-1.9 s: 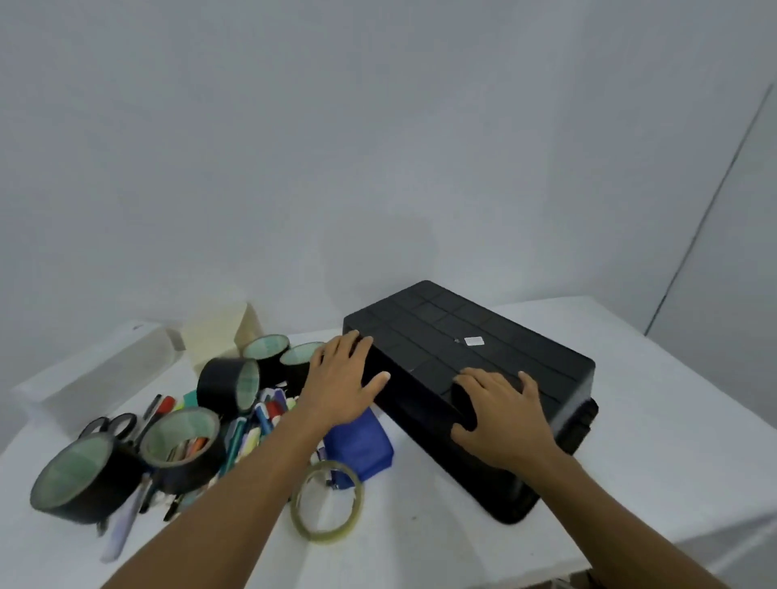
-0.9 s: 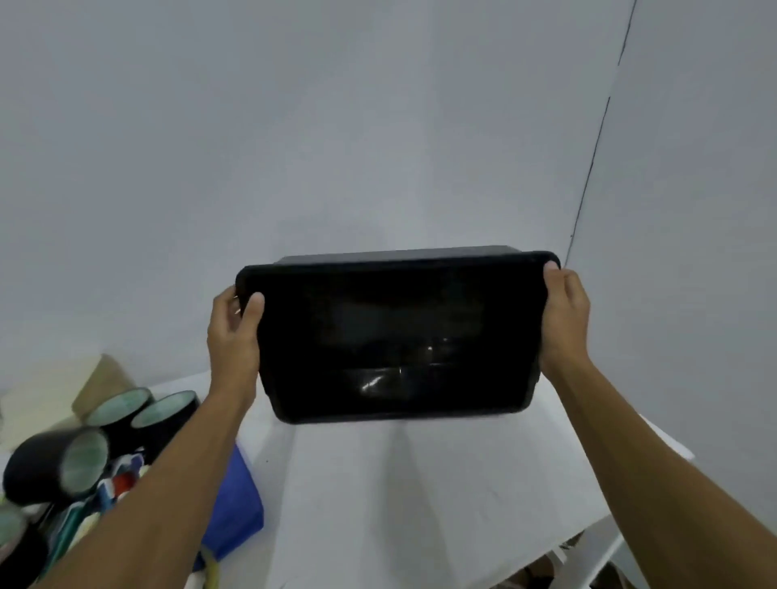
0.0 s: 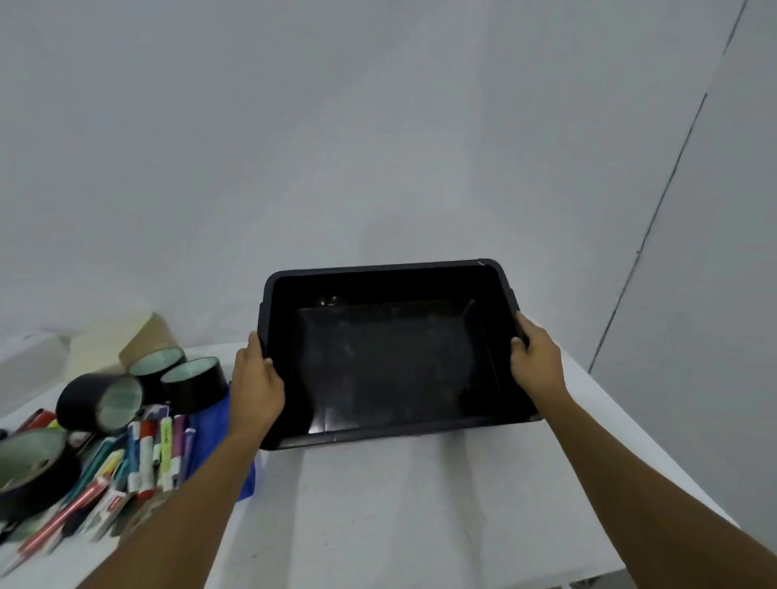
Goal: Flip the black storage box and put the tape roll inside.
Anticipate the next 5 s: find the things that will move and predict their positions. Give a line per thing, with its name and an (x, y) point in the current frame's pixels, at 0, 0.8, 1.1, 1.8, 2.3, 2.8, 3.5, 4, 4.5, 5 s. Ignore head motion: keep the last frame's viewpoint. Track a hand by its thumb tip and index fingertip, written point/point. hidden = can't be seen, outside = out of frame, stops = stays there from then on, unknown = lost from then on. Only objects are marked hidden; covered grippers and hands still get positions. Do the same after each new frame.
black storage box: (395, 355) (377, 347) (367, 341) stops
black tape roll: (100, 403) (100, 403) (100, 403) (107, 407) (119, 339) (275, 350) (277, 373) (269, 373) stops
black tape roll: (194, 384) (194, 384) (194, 384) (192, 384) (205, 332) (335, 356) (325, 368) (315, 366) stops
black tape roll: (157, 370) (157, 370) (157, 370) (157, 370) (157, 370) (157, 370) (157, 370) (157, 370) (144, 375) (163, 306)
black tape roll: (34, 471) (34, 471) (34, 471) (34, 471) (34, 471) (34, 471) (34, 471) (34, 471) (38, 468) (68, 374)
left hand: (264, 363)/(263, 341) (310, 380)/(299, 395) (253, 387)/(252, 373) (119, 382)/(134, 371) (90, 319)/(113, 310) (260, 326)/(274, 323) (257, 361)/(274, 348) (235, 345)/(244, 332) (20, 511)/(73, 419) (78, 399)/(80, 327)
right hand: (518, 338)/(517, 313) (400, 375)/(402, 375) (372, 367)/(382, 370) (192, 389)/(193, 378) (221, 354)/(216, 340) (352, 372)/(348, 363) (340, 362)/(336, 337) (308, 346)/(305, 336) (149, 392)/(146, 364) (173, 315)/(173, 302)

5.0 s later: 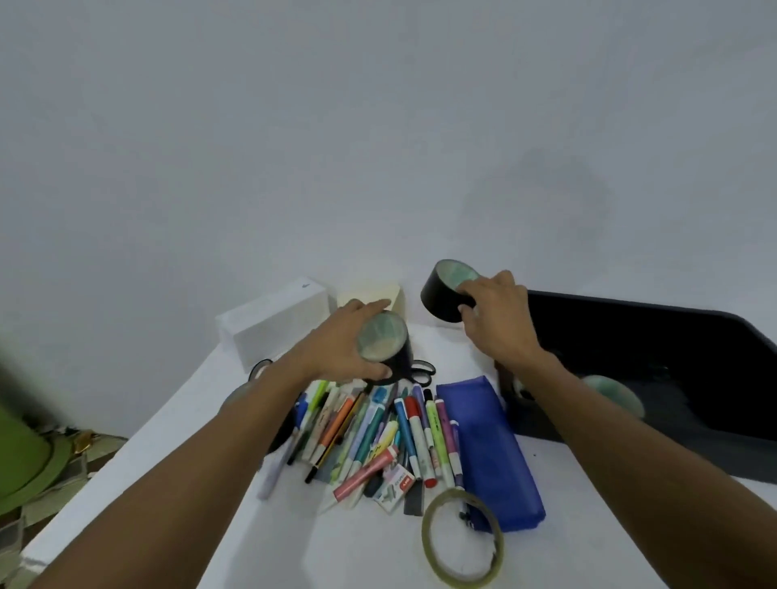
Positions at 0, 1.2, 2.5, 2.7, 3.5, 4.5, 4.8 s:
black tape roll: (450, 290) (583, 343) (583, 336) stops
black tape roll: (384, 345) (540, 327) (531, 330) stops
black tape roll: (257, 415) (257, 415) (276, 408) (276, 401) (423, 373) (675, 339) (664, 365)
clear yellowish tape roll: (463, 538) (463, 538) (463, 538) (463, 538) (466, 549) (702, 380) (694, 375)
left hand: (391, 372)/(388, 298) (533, 341)/(526, 327) (302, 427)/(283, 373) (299, 427)/(282, 373) (447, 398)/(430, 342) (697, 369)/(679, 310) (673, 393)/(671, 339)
right hand: (464, 304)/(461, 289) (600, 359)/(600, 344) (394, 401)/(384, 395) (400, 426)/(388, 414) outside/(446, 513) (714, 389)/(723, 396) (705, 398)/(703, 388)

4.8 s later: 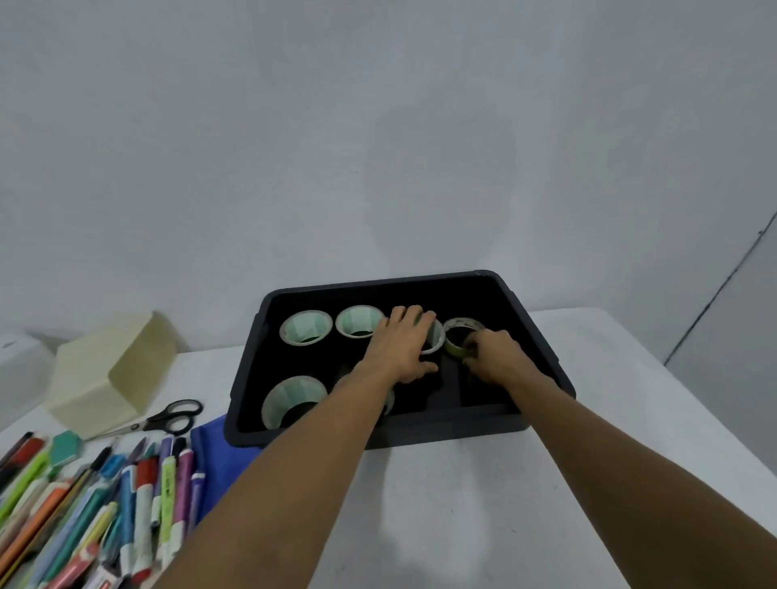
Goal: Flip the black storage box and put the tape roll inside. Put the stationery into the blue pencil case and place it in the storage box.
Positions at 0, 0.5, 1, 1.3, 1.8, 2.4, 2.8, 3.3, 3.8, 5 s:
black tape roll: (427, 338) (412, 319) stops
blue pencil case: (220, 459) (220, 459) (220, 459) (220, 459) (212, 500) (136, 468) (94, 483) (71, 477) (38, 474) (13, 472)
left hand: (437, 364)/(432, 309) (418, 350)/(416, 314) (312, 369)/(311, 347) (208, 415)/(215, 387) (124, 531)/(152, 487) (77, 470)/(117, 465) (61, 472)/(89, 463) (33, 475)/(56, 470) outside outside
right hand: (465, 361)/(468, 350) (457, 361)/(459, 342) (406, 361)/(404, 353) (339, 381)/(345, 361) (217, 517)/(239, 469) (134, 476)/(122, 455) (56, 480)/(95, 481) (67, 448)/(65, 471) (151, 462)/(141, 462) (117, 459)/(131, 458)

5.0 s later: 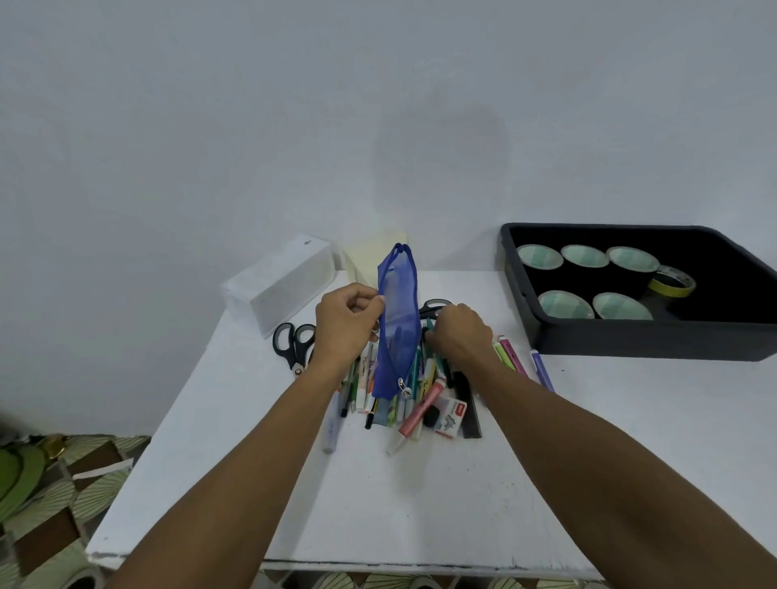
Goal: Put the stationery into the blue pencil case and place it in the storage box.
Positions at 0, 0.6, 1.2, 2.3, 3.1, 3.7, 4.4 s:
blue pencil case: (397, 321) (394, 319) (389, 315) (388, 318) (369, 338) (378, 332) (349, 328)
teal pen: (419, 358) (418, 316) hidden hidden hidden (367, 329) (335, 327)
purple pen: hidden hidden hidden (419, 246) (393, 297) (373, 334) (343, 331)
small round black sharpener: (431, 417) (431, 417) (431, 417) (431, 417) (428, 421) (381, 354) hidden
left hand: (378, 298)/(381, 301) (376, 297)/(377, 301) (367, 294)/(373, 297) (369, 297)/(371, 301) (344, 309)/(348, 316) (349, 305)/(355, 310) (320, 303)/(326, 309)
right hand: (430, 332)/(442, 332) (428, 308)/(433, 316) (440, 272)/(431, 273) (423, 214)/(422, 214) (416, 416)/(428, 401) (414, 286)/(415, 278) (393, 377)/(397, 340)

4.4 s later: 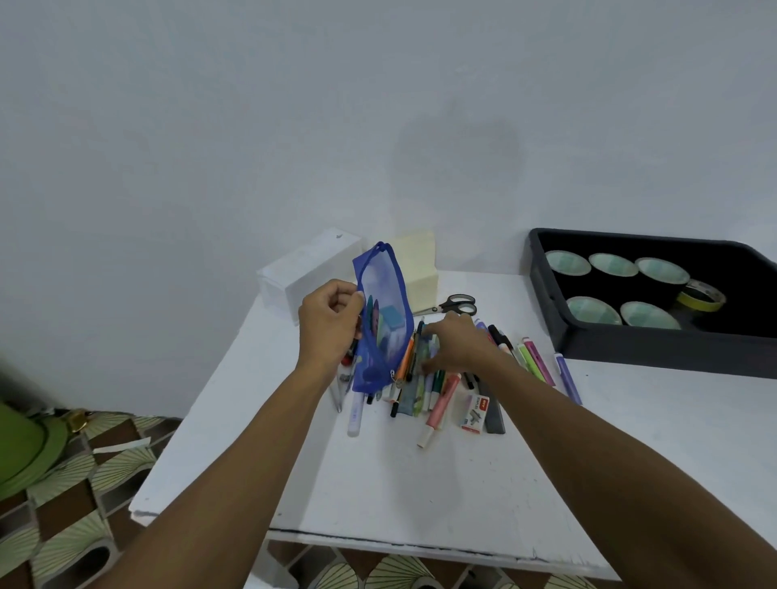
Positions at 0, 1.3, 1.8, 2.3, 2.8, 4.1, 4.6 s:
blue pencil case: (382, 317) (399, 310) (382, 310) (375, 307) (383, 305) (419, 293) (405, 291)
teal pen: (369, 316) hidden (371, 302) (360, 297) hidden hidden hidden
purple pen: (376, 321) hidden (377, 305) (369, 303) (379, 301) hidden hidden
light green pen: (421, 385) (426, 272) (383, 322) (372, 321) (373, 316) hidden hidden
yellow and black pencil: (406, 372) (406, 372) (406, 372) (403, 376) (401, 372) (443, 269) (415, 266)
left hand: (356, 292)/(362, 298) (375, 286)/(380, 292) (354, 285)/(359, 290) (344, 280)/(350, 286) (356, 279)/(360, 284) (388, 274)/(395, 279) (374, 272)/(382, 276)
right hand: (418, 370)/(423, 334) (431, 229)/(451, 218) (408, 358)/(415, 335) (417, 357)/(432, 346) (417, 343)/(433, 343) (458, 335)/(462, 343) (444, 338)/(467, 328)

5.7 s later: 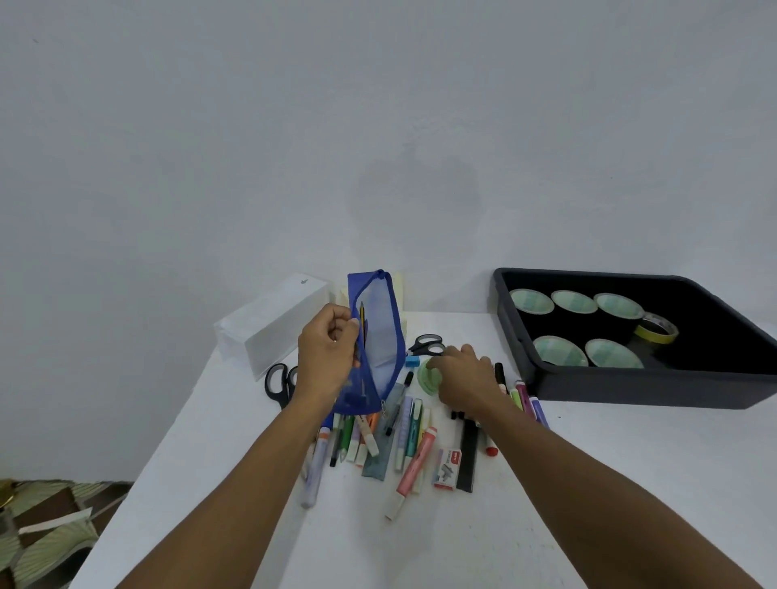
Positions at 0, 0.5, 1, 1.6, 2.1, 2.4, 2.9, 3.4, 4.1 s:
blue pencil case: (373, 342) (372, 342) (371, 342) (372, 344) (348, 347) (345, 344) (343, 347) (320, 352) (322, 355)
yellow and black pencil: (363, 336) (361, 336) (360, 335) (363, 334) (339, 341) (333, 340) (331, 343) (308, 344) (312, 348)
green protractor: (429, 378) (428, 378) (423, 374) (428, 305) (352, 360) (343, 360) (338, 363) (313, 367) (313, 373)
small blue eraser: (413, 361) (413, 361) (413, 361) (413, 361) (405, 361) (409, 362) (398, 325) hidden hidden
transparent ruler: (384, 437) (384, 437) (384, 437) (384, 437) (384, 437) (384, 437) (384, 437) (378, 434) (392, 342)
left hand: (349, 317)/(356, 324) (346, 320)/(351, 325) (344, 320)/(350, 326) (348, 320)/(355, 327) (319, 326)/(325, 333) (314, 324)/(321, 330) (313, 326)/(320, 331) (292, 329)/(298, 335) (298, 331)/(303, 336)
right hand: (445, 384)/(430, 364) (440, 382)/(419, 361) (435, 374)/(421, 359) (437, 304)/(430, 296) (420, 368)/(402, 357) (412, 364)/(411, 367) (406, 327)/(408, 323) (379, 423)/(395, 383) (416, 299)/(416, 295)

